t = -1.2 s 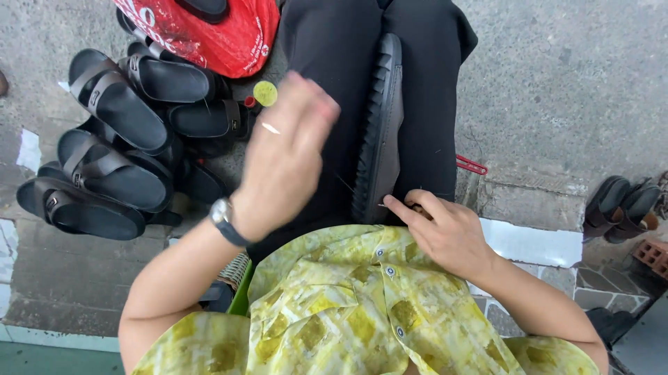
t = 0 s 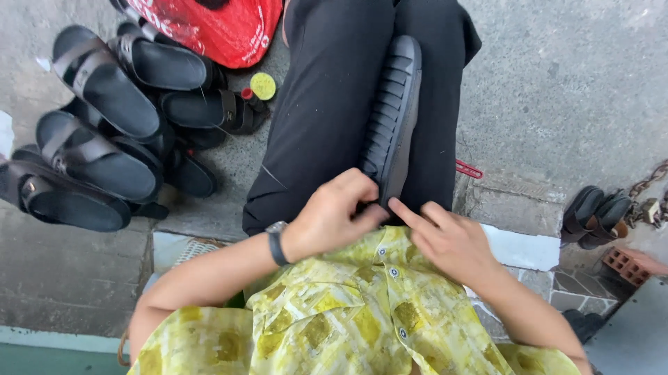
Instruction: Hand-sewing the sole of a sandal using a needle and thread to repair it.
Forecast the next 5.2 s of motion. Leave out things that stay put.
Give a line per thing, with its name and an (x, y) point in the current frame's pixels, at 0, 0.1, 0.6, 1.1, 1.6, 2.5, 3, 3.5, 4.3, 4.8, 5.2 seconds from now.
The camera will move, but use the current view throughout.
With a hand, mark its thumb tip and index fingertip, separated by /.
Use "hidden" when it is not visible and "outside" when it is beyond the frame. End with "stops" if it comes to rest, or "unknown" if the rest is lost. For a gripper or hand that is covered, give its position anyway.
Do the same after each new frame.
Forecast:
dark sandal with ridged sole: (392, 127) (388, 123) (389, 127) (391, 128) (394, 130) (388, 141) (390, 134) (388, 131) (386, 129) (388, 133) (393, 131)
sewing needle tool: (456, 216) (462, 216) (438, 219) (414, 222) (392, 224) (398, 214) (391, 203) (374, 195) (458, 212) (424, 211) (400, 210)
thin sewing thread: (276, 178) (293, 189) (297, 189) (299, 187) (302, 192) (371, 166) (315, 153) (304, 156) (288, 188) (299, 186) (304, 184)
left hand: (373, 215)/(372, 193) (388, 214)/(394, 187) (371, 230)/(379, 223) (387, 225)/(374, 231) (389, 226)/(376, 234) (369, 107)/(371, 130) (379, 216)/(383, 165) (377, 216)/(379, 163) (389, 213)/(389, 185) (377, 226)/(380, 224) (381, 226)/(387, 222)
right hand: (423, 216)/(408, 204) (449, 222)/(431, 215) (523, 204)/(522, 204) (466, 217)/(462, 215) (410, 227)/(407, 228) (413, 223)/(402, 199) (418, 215)/(393, 196) (394, 210)/(383, 191) (447, 222)/(422, 197) (499, 209)/(508, 203) (420, 219)/(415, 208)

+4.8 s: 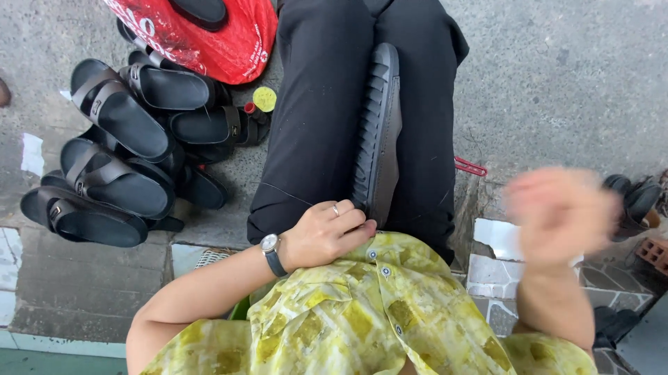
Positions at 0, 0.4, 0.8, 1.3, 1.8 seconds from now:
dark sandal with ridged sole: (378, 135) (382, 133) (355, 143) (330, 151) (308, 159)
sewing needle tool: (419, 210) (394, 211) (450, 162) (380, 212) (443, 193)
thin sewing thread: (290, 194) (293, 192) (412, 170) (413, 172) (415, 175)
right hand: (495, 205)/(502, 198) (416, 219)/(409, 209) (465, 188)/(470, 171) (394, 220)/(393, 201) (464, 199)/(458, 197)

